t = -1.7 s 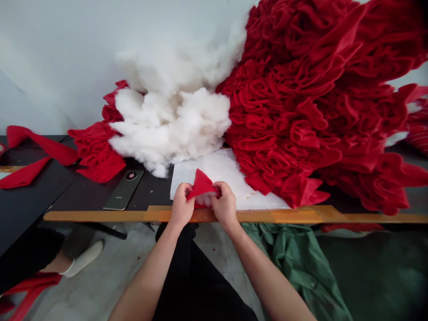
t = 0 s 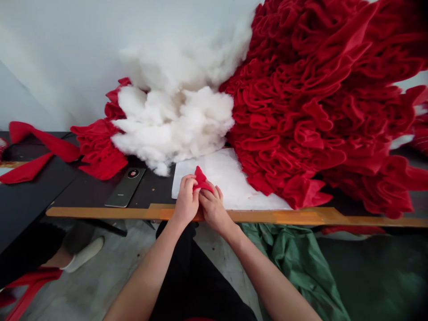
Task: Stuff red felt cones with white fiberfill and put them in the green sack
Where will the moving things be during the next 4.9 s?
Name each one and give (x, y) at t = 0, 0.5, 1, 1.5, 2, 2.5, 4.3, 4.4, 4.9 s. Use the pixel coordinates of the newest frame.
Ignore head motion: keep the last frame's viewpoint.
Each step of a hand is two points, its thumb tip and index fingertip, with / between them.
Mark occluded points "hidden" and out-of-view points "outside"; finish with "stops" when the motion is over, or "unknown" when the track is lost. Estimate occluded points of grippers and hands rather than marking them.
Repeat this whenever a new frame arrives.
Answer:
red felt cone: (202, 181) (203, 182) (202, 181) (203, 181) (205, 182) (201, 181) (202, 197) (202, 182) (201, 176)
tuft of white fiberfill: hidden hidden hidden hidden hidden hidden (175, 170) (210, 170) hidden
left hand: (195, 188)/(198, 188) (195, 187)/(200, 186) (194, 188)/(197, 183) (197, 184)/(198, 182) (200, 186)/(199, 177) (193, 184)/(197, 180) (197, 186)/(195, 182) (196, 186)/(195, 184) (199, 188)/(200, 188)
right hand: (203, 200)/(191, 193) (206, 201)/(197, 189) (206, 200)/(197, 191) (201, 198)/(200, 189) (204, 199)/(202, 193) (201, 195)/(200, 187) (181, 173)/(175, 169) (206, 174)/(200, 165) (210, 186)/(205, 180)

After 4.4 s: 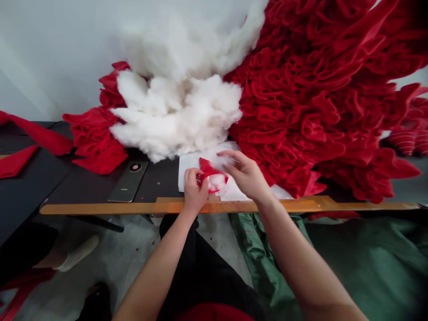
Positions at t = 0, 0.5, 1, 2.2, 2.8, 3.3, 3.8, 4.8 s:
left hand: (203, 179)/(203, 176) (207, 180)/(209, 181) (202, 181)/(202, 172) (203, 178)/(202, 169) (203, 179)/(204, 172) (207, 179)/(207, 176) (206, 180)/(206, 175) (210, 195)/(218, 193)
right hand: (217, 166)/(211, 157) (216, 179)/(211, 173) (219, 179)/(217, 171) (218, 177)/(217, 170) (218, 173)/(217, 172) (215, 177)/(213, 172) (216, 181)/(213, 171) (225, 194)/(222, 183)

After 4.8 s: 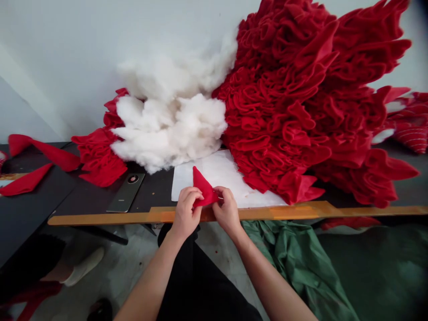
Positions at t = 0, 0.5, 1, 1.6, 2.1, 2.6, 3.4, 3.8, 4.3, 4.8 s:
red felt cone: (203, 188) (199, 187) (198, 186) (199, 192) (193, 192) (197, 194) (195, 184) (189, 186) stops
left hand: (199, 202)/(204, 200) (190, 174)/(190, 174) (187, 175)/(191, 175) (185, 176)/(190, 176) (182, 173)/(188, 179) (186, 175)/(189, 179) (188, 179)/(190, 172) (183, 173)/(192, 177) (179, 173)/(192, 175) unknown
right hand: (216, 202)/(212, 191) (212, 187)/(215, 182) (202, 198)/(197, 181) (206, 199)/(198, 191) (203, 206)/(189, 199) (201, 202)/(195, 198) (204, 192)/(199, 184) (204, 203)/(192, 192) (198, 199)/(192, 185) (207, 194)/(202, 185)

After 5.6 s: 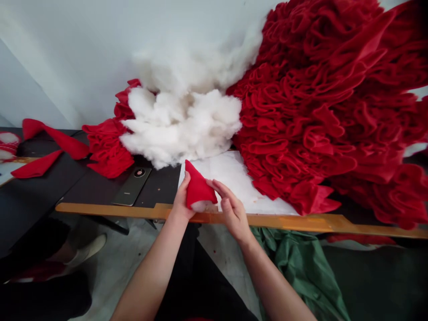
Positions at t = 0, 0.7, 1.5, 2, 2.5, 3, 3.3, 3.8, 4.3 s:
red felt cone: (199, 189) (202, 192) (192, 182) (189, 182) (199, 164) (200, 180) (196, 179) (200, 182) (204, 181)
tuft of white fiberfill: hidden hidden hidden hidden hidden hidden hidden (225, 137) (223, 183)
left hand: (188, 171)/(199, 175) (188, 171)/(191, 176) (178, 174)/(192, 173) (180, 174)/(184, 169) (188, 156)/(197, 152) (190, 170)/(195, 167) (192, 167)/(176, 161) (220, 138)/(223, 142) (208, 174)/(210, 171)
right hand: (221, 198)/(214, 180) (217, 199)/(222, 182) (200, 197)/(198, 182) (203, 135)/(196, 125) (210, 145)/(207, 145) (211, 121)/(206, 105) (212, 137)/(207, 135) (232, 135)/(229, 139) (225, 181)/(228, 179)

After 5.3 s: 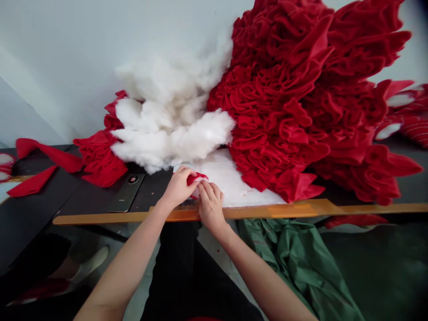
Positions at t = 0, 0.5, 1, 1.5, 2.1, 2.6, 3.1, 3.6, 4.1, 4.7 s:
red felt cone: (195, 180) (193, 182) (191, 182) (192, 184) (192, 182) (187, 184) (175, 189) (179, 187) (169, 189) (171, 195)
left hand: (196, 180)/(197, 178) (188, 184)/(189, 184) (188, 184)/(188, 181) (187, 186)/(186, 183) (187, 185)/(187, 183) (180, 191)/(182, 192) (170, 198)/(167, 190) (173, 191)/(175, 189) (161, 185)/(179, 181) (165, 187)/(173, 183)
right hand: (204, 197)/(196, 183) (201, 195)/(192, 184) (200, 197)/(191, 184) (207, 194)/(201, 186) (200, 187)/(199, 182) (199, 187)/(202, 182) (188, 197)/(189, 188) (193, 194)/(191, 188) (192, 196)/(191, 191) (188, 207)/(182, 192)

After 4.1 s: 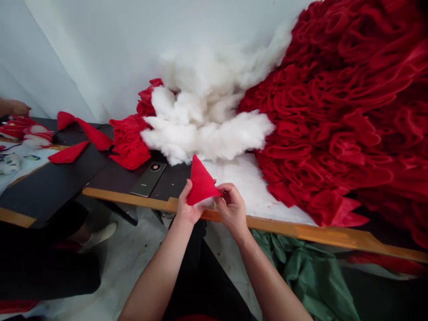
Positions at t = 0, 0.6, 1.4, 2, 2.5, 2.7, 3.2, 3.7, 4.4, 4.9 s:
red felt cone: (201, 184) (204, 190) (208, 193) (208, 192) (207, 192) (203, 191) (210, 191) (214, 196) (217, 192) (216, 191)
left hand: (189, 178)/(205, 177) (194, 181)/(198, 178) (200, 182)/(205, 182) (203, 182)/(208, 180) (198, 178)/(205, 181) (194, 176)/(204, 180) (204, 181)/(208, 178) (209, 181)/(220, 184) (222, 191)/(220, 181) (206, 184)/(218, 187)
right hand: (217, 195)/(217, 190) (213, 206)/(210, 190) (212, 210)/(208, 193) (212, 209)/(198, 200) (213, 209)/(201, 197) (217, 208)/(212, 195) (230, 196)/(225, 191) (237, 208)/(231, 200) (230, 212)/(232, 196) (220, 209)/(218, 194)

